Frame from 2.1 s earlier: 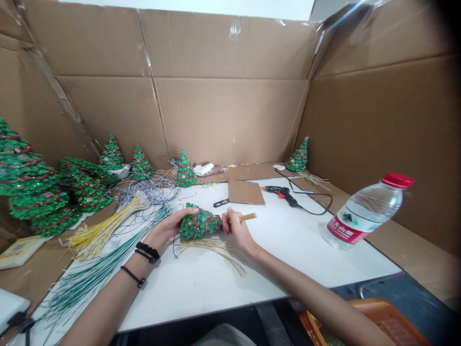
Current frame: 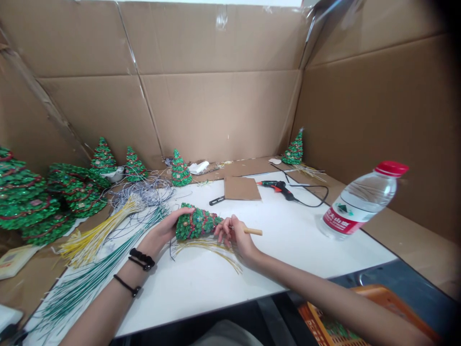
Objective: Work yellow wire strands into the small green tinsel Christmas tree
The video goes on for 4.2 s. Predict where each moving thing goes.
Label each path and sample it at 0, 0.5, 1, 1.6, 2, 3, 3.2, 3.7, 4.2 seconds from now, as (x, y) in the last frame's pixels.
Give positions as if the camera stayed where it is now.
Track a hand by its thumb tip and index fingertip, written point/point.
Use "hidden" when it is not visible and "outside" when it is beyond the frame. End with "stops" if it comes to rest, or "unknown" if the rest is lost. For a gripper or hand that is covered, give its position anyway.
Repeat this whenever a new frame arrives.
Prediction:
wooden-handled awl: (249, 231) (248, 232) (247, 234) (247, 230) (250, 227) (252, 220) (250, 221) stops

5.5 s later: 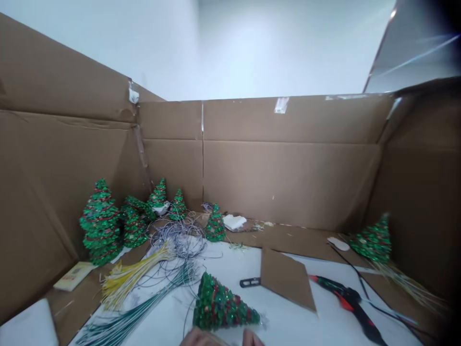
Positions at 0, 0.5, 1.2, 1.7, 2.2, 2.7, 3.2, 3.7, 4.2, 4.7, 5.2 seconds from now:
small green tinsel Christmas tree: (220, 306) (220, 306) (220, 306) (220, 306) (220, 306) (218, 303) (213, 305) (217, 297) (227, 287) (224, 291) (224, 291)
wooden-handled awl: hidden hidden outside outside outside (252, 321) (258, 341) outside outside (262, 331) (275, 323)
single yellow wire strand: hidden hidden hidden hidden hidden hidden hidden hidden hidden (239, 298) outside

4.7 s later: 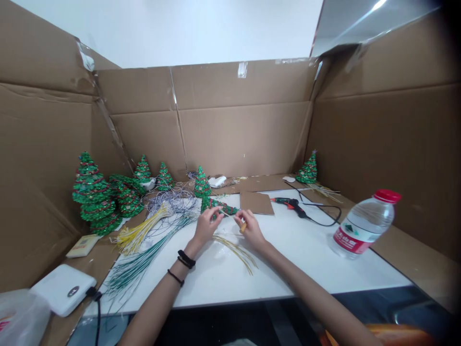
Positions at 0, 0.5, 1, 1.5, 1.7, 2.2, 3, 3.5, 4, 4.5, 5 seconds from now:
wooden-handled awl: (243, 227) (250, 217) (248, 220) (252, 217) (250, 218) (252, 218) (268, 209) (275, 207) (282, 208) (251, 224) (240, 232)
single yellow wire strand: (228, 215) (217, 242) (213, 250) (221, 244) (220, 245) (226, 233) (237, 214) (245, 213) (250, 212) (238, 233) (231, 232)
left hand: (222, 214)/(224, 210) (227, 219)/(217, 232) (232, 225)/(220, 236) (235, 223)/(235, 231) (232, 222)/(232, 229) (234, 226)/(234, 231) (232, 225)/(236, 232) (231, 223)/(234, 230) (233, 223)/(235, 228) (231, 224)/(233, 230) (229, 221)/(231, 228)
right hand: (235, 217)/(235, 221) (235, 215)/(228, 218) (233, 222)/(232, 225) (235, 219)/(238, 225) (235, 217)/(235, 221) (237, 215)/(239, 217) (257, 204)/(261, 203) (262, 201)/(267, 202) (269, 200)/(274, 202) (249, 211)/(242, 203) (234, 220)/(235, 226)

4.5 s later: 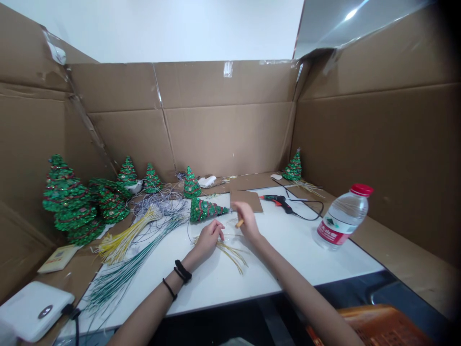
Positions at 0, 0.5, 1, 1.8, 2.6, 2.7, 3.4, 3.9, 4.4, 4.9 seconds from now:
wooden-handled awl: (240, 223) (229, 232) (230, 233) (230, 234) (221, 244) (220, 244) (225, 232) (227, 224) stops
single yellow wire strand: (228, 234) (221, 233) (220, 232) (218, 231) (209, 235) (207, 236) hidden hidden hidden hidden
left hand: (221, 225)/(223, 231) (218, 222)/(220, 228) (218, 221)/(218, 229) (216, 218)/(216, 229) (202, 222)/(203, 231) (199, 224)/(199, 233) (195, 209)/(194, 207) (195, 215)/(196, 210) (197, 222)/(198, 214) (198, 225)/(200, 214)
right hand: (238, 211)/(231, 203) (223, 220)/(224, 227) (224, 221)/(224, 228) (222, 220)/(223, 228) (214, 247)/(215, 234) (217, 242)/(216, 237) (220, 227)/(219, 231) (226, 219)/(225, 221) stops

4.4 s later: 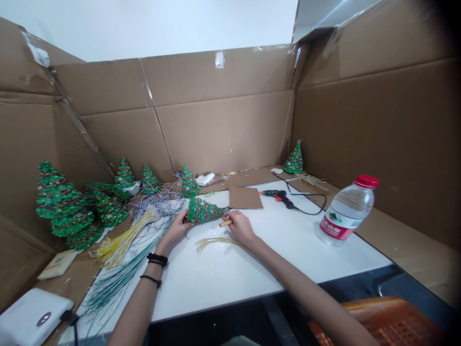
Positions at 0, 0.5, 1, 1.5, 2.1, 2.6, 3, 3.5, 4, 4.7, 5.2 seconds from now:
small green tinsel Christmas tree: (203, 211) (203, 213) (204, 216) (204, 216) (200, 215) (197, 216) (196, 218) (202, 217) (198, 218) (192, 216) (193, 216)
wooden-handled awl: (227, 223) (226, 224) (215, 215) (223, 214) (229, 211) (227, 213) (222, 218) (211, 230) (203, 230) (198, 219) (202, 219)
left hand: (195, 223)/(196, 214) (196, 225)/(198, 214) (203, 217)/(203, 221) (202, 215)/(200, 221) (190, 212)/(191, 217) (186, 209)/(189, 211) (188, 207)/(189, 213) (196, 208)/(196, 219) (193, 212)/(197, 215) (195, 217)/(194, 221) (195, 218)/(195, 221)
right hand: (226, 218)/(223, 220) (225, 218)/(223, 220) (214, 210)/(212, 214) (219, 205)/(219, 208) (226, 200)/(225, 203) (224, 201)/(222, 204) (218, 207)/(216, 210) (207, 218)/(206, 223) (204, 216)/(202, 221) (199, 211)/(197, 216) (200, 211)/(201, 215)

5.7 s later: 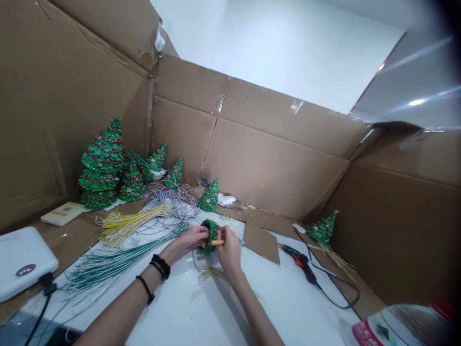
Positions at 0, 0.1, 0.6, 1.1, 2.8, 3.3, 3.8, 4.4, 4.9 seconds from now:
wooden-handled awl: (218, 242) (218, 243) (242, 240) (257, 258) (236, 229) (239, 233) (241, 238) (244, 243) (228, 246)
left hand: (214, 236)/(212, 237) (214, 237)/(211, 238) (216, 229)/(211, 235) (215, 234)/(210, 237) (213, 244)/(213, 222) (213, 248)/(214, 224) (213, 248)/(214, 225) (210, 250)/(216, 222) (212, 251)/(215, 221)
right hand: (220, 232)/(218, 236) (219, 233)/(218, 236) (237, 230)/(237, 238) (247, 238)/(243, 253) (221, 220)/(220, 239) (216, 222)/(217, 241) (229, 225)/(227, 238) (231, 226)/(231, 241) (216, 234)/(219, 245)

